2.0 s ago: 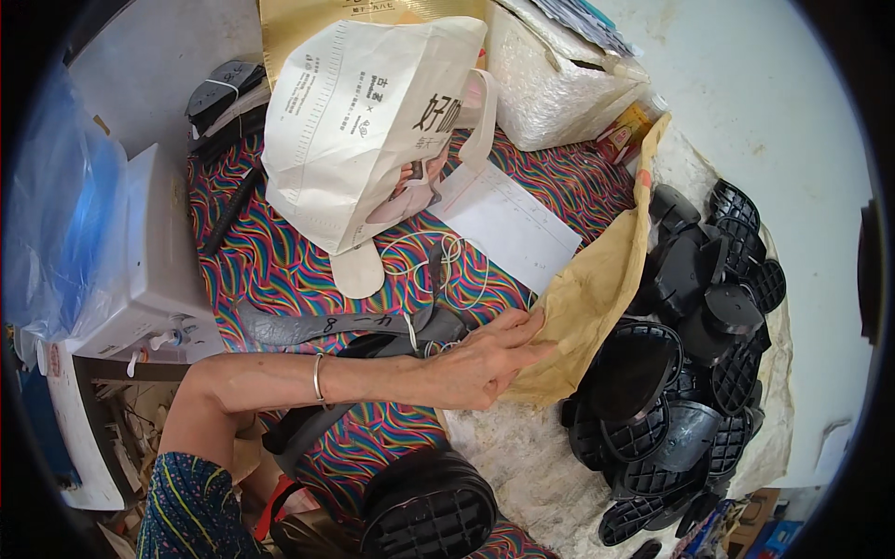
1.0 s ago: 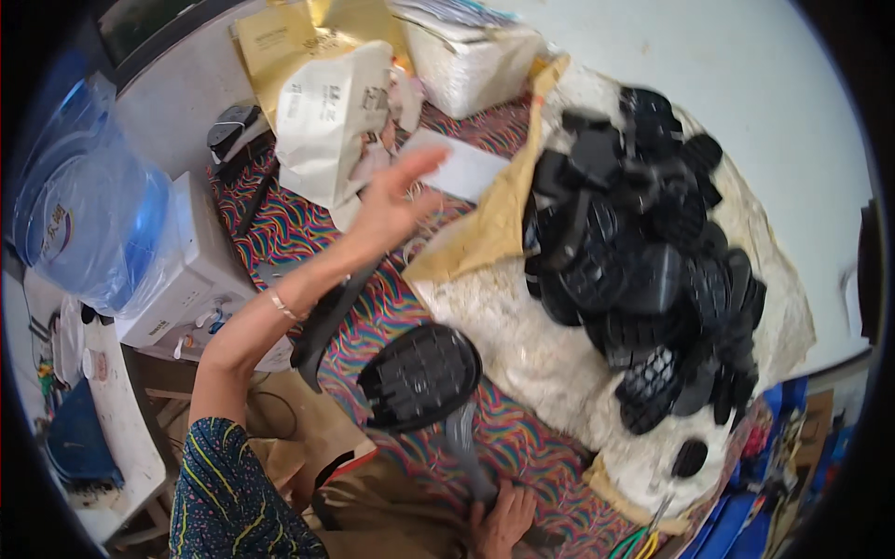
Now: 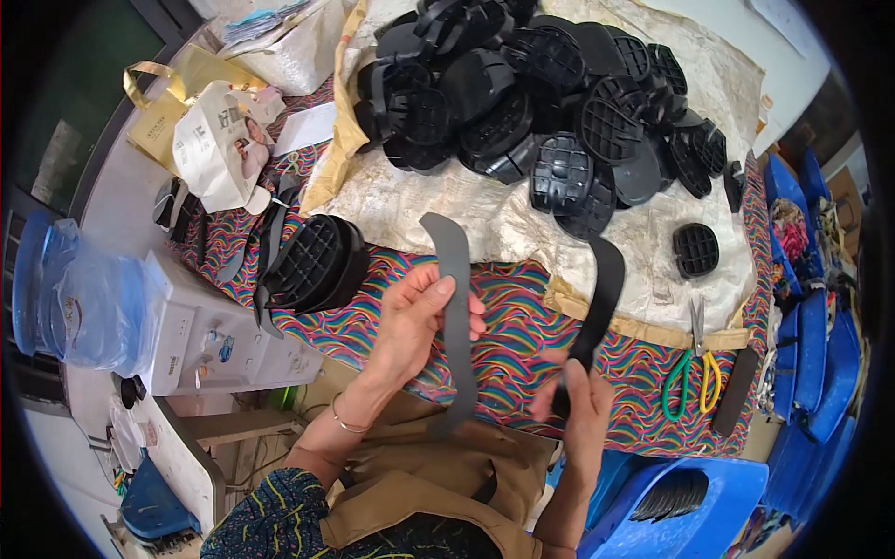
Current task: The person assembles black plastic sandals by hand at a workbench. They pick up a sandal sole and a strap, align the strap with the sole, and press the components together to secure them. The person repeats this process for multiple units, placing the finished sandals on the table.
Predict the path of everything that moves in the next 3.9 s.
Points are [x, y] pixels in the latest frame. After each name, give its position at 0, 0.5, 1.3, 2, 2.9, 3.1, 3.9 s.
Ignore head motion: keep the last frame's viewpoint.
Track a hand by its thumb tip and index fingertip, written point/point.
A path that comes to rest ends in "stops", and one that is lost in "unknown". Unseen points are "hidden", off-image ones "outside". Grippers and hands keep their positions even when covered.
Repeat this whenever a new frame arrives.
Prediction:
black plastic sandal sole: [611, 119] [611, 119] [611, 119] [613, 103] [609, 100] [582, 235] [521, 388]
curved dark gray strap: [456, 319] [520, 346] [601, 407] [558, 425] [558, 431] [560, 421] [584, 377]
curved gray strap: [597, 319] [729, 337] [676, 369] stops
left hand: [446, 279]/[459, 282] [511, 339]/[525, 338] [510, 392]/[514, 377] [635, 169]/[637, 129] [605, 167]/[610, 143] [601, 219]/[600, 206] [527, 374]/[531, 338]
right hand: [573, 363]/[551, 354] [697, 373]/[709, 369] [727, 426]/[715, 423] [560, 372]/[546, 365] [559, 367]/[545, 376] [565, 369]/[549, 364] [582, 384]/[573, 388]

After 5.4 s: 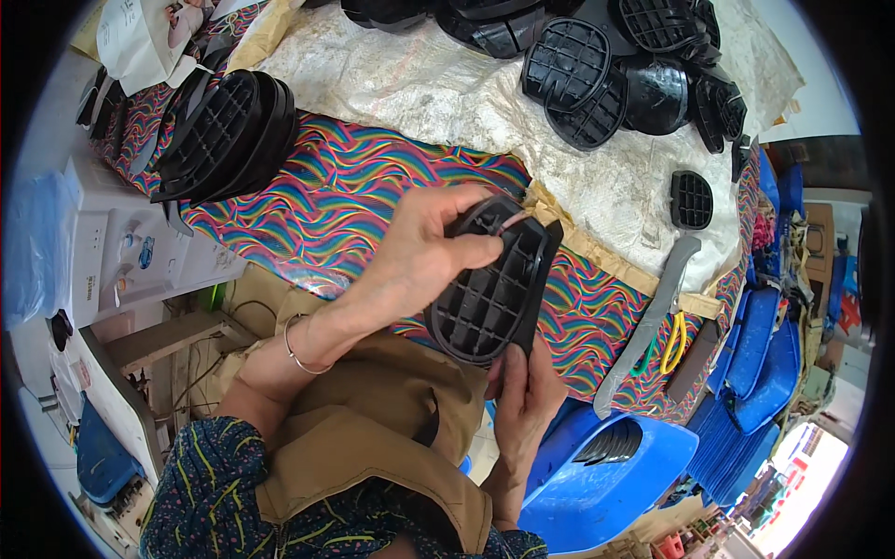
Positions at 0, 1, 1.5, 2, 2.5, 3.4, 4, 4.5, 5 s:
black plastic sandal sole: [488, 284] [458, 318] [422, 310] [437, 334] [442, 318] [453, 323] [466, 317] [460, 332] [439, 359]
curved dark gray strap: [534, 296] [514, 339] [442, 328] [462, 360] [448, 379] [484, 344] [486, 334] [480, 340] [520, 369]
left hand: [501, 254]/[516, 234] [407, 331]/[441, 277] [398, 318]/[414, 261] [434, 349]/[457, 305] [426, 360]/[446, 310] [432, 336]/[469, 275] [418, 293]/[495, 295] [404, 304]/[481, 307] [437, 363]/[498, 346]
right hand: [521, 347]/[515, 324] [538, 352]/[556, 317] [481, 342]/[487, 313] [484, 375]/[509, 318] [480, 412]/[498, 405] [477, 339]/[475, 333] [486, 317]/[474, 325] [494, 334]/[485, 340] [559, 390]/[573, 366]

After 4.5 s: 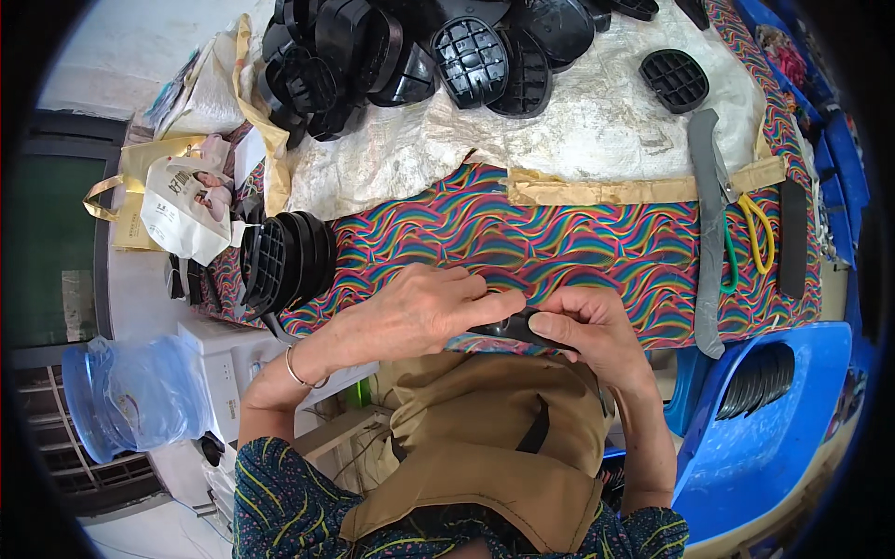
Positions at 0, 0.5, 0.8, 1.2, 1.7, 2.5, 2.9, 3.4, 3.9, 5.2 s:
black plastic sandal sole: [506, 328] [448, 351] [447, 372] [474, 360] [492, 335] [520, 321] [532, 323] [553, 315] [583, 282] [547, 290]
curved dark gray strap: [529, 328] [538, 336] [531, 348] [523, 324] [530, 281] [539, 257] [547, 260] [561, 242] [594, 212] [546, 228]
left hand: [457, 325]/[512, 299] [453, 355]/[495, 322] [463, 362]/[477, 323] [475, 337]/[459, 285] [492, 300]/[467, 241] [508, 290]/[476, 240] [525, 291]/[507, 249] [517, 301]/[551, 209] [530, 274]/[549, 226] [533, 286]/[543, 216]
right hand: [533, 317]/[535, 327] [601, 345]/[609, 314] [611, 364]/[617, 345] [570, 378]/[580, 361] [557, 364]/[565, 355] [564, 339]/[565, 322] [582, 311]/[580, 281] [628, 273]/[614, 257] [653, 261]/[641, 236] [619, 274]/[601, 240]

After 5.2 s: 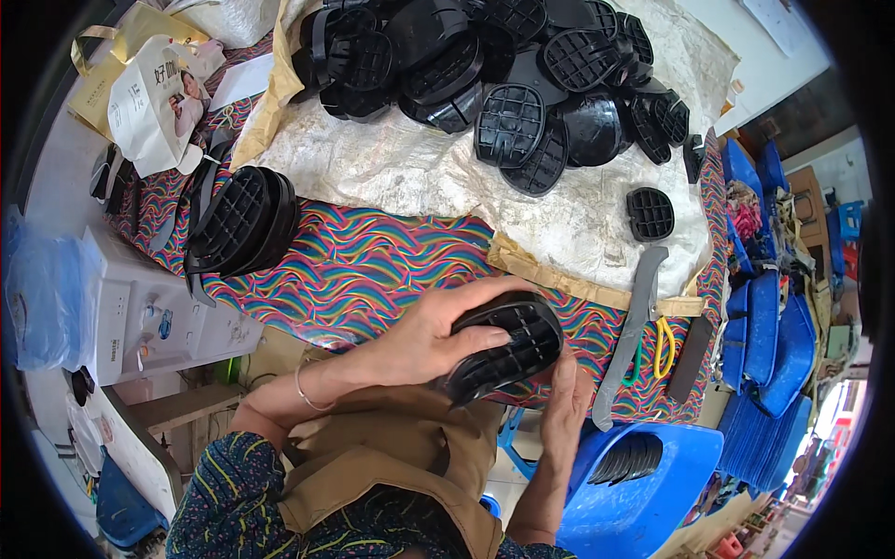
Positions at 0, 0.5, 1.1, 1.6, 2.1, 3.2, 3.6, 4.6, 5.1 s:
black plastic sandal sole: [506, 347] [466, 381] [491, 358] [494, 348] [500, 308] [500, 338] [490, 345] [510, 338] [504, 334]
curved dark gray strap: [523, 298] [482, 333] [502, 307] [504, 290] [506, 241] [505, 332] [493, 339] [514, 324] [508, 317]
left hand: [508, 342]/[530, 290] [481, 372]/[523, 313] [497, 348]/[514, 280] [496, 330]/[500, 270] [492, 296]/[483, 235] [479, 347]/[515, 279] [475, 348]/[507, 275] [485, 327]/[492, 297] [458, 318]/[464, 301]
right hand: [565, 351]/[552, 319] [515, 347]/[512, 329] [545, 344]/[540, 321] [552, 339]/[541, 306] [534, 356]/[511, 334] [532, 360]/[543, 332] [494, 367]/[508, 329] [509, 339]/[525, 312] [514, 330]/[525, 308]

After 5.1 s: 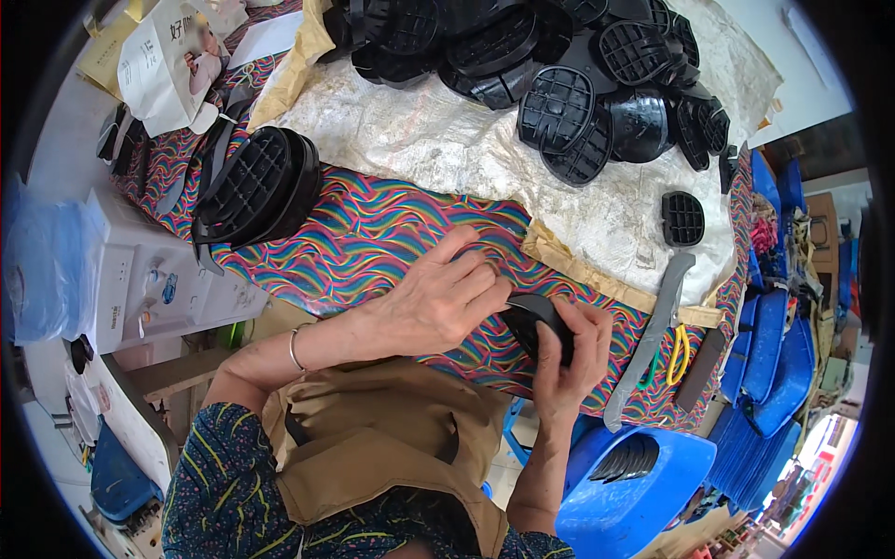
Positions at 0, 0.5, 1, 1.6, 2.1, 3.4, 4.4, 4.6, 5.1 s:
black plastic sandal sole: [534, 327] [557, 325] [538, 316] [531, 304] [538, 316] [537, 314] [565, 325] [562, 326] [538, 330]
left hand: [486, 305]/[495, 288] [546, 318]/[544, 262] [493, 320]/[527, 290] [502, 316]/[552, 306] [504, 316]/[560, 301] [512, 341]/[537, 346] [543, 282]/[556, 292] [546, 293]/[546, 280] [528, 291]/[538, 292]
right hand: [544, 324]/[559, 303] [597, 329]/[596, 309] [553, 323]/[565, 323] [565, 301]/[575, 305] [564, 303]/[582, 296] [582, 357]/[528, 368] [626, 352]/[606, 314] [616, 348]/[594, 315] [597, 331]/[567, 312]

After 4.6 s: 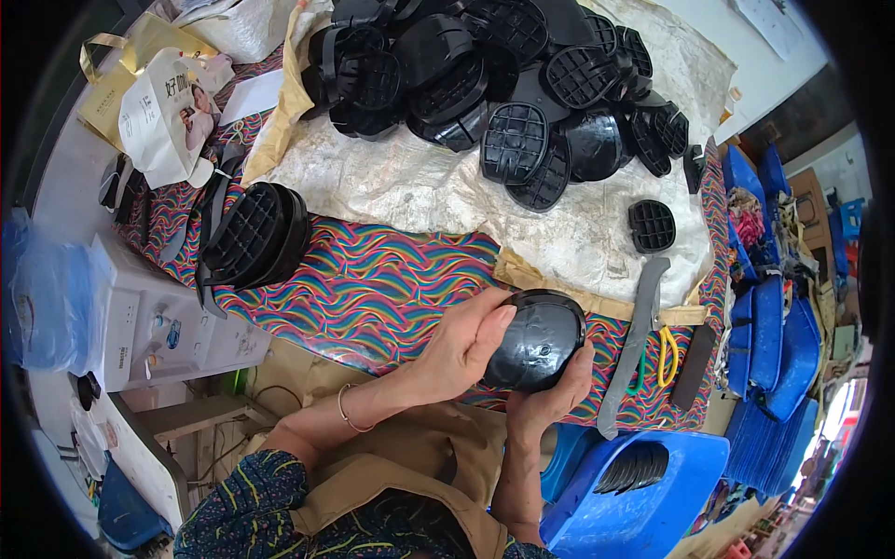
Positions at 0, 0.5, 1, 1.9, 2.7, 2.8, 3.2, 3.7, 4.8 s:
black plastic sandal sole: [534, 341] [510, 347] [488, 356] [464, 359] [454, 327] [455, 325] [516, 318] [262, 202] [297, 218]
bundle of dark gray straps: [211, 207] [211, 207] [211, 207] [211, 207] [211, 207] [211, 207] [211, 207] [211, 207] [193, 208]
left hand: [511, 311]/[515, 301] [495, 311]/[508, 313] [484, 326]/[501, 318] [473, 310]/[483, 315] [416, 254]/[473, 263] [411, 247]/[471, 259] [501, 365]/[504, 239] [292, 247]/[261, 150] [205, 204]/[204, 195]
right hand: [590, 356]/[568, 329] [568, 341]/[541, 329] [535, 336]/[512, 335] [520, 326]/[488, 331] [506, 329]/[495, 304] [509, 325]/[497, 300] [543, 322]/[515, 295] [474, 324]/[464, 312] [477, 322]/[465, 315]

